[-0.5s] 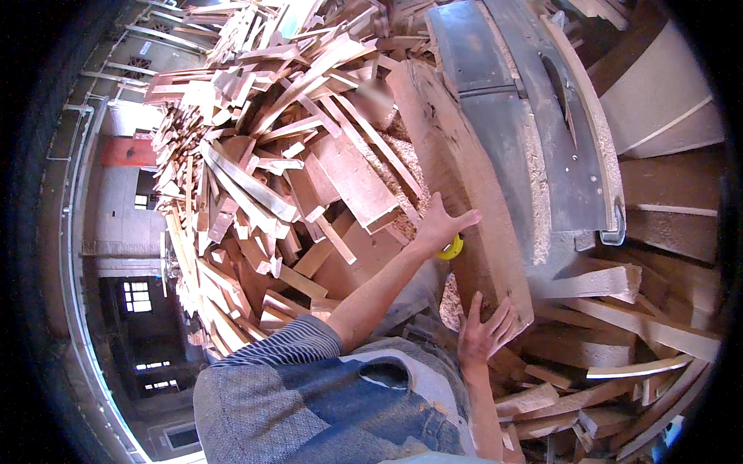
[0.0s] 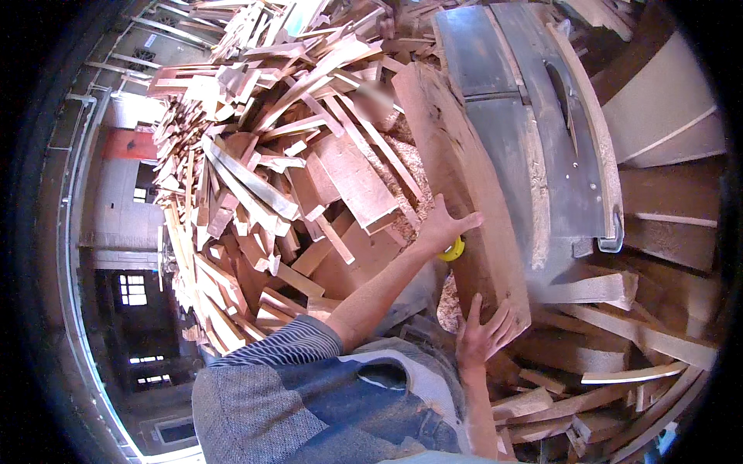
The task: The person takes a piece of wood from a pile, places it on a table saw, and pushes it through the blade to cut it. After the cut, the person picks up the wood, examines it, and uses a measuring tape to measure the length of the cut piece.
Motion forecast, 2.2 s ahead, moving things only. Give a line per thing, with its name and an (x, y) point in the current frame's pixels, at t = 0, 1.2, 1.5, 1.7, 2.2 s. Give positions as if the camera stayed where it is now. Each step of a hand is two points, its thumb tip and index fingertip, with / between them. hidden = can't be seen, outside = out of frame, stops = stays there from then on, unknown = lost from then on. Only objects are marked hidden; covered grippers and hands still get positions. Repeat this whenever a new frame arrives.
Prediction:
thick reddish wooden plank: (467, 195) (483, 173) (482, 174) (486, 176) (491, 178)
yellow tape measure: (452, 249) (476, 250) (477, 253) (469, 284) (465, 306)
left hand: (482, 221)/(434, 198) (509, 226)/(472, 187) (507, 226)/(470, 192) (494, 251)/(466, 231) (484, 269)/(490, 276)
right hand: (464, 312)/(480, 296) (496, 311)/(529, 278) (494, 314)/(531, 276) (496, 314)/(531, 276) (502, 319)/(544, 274)

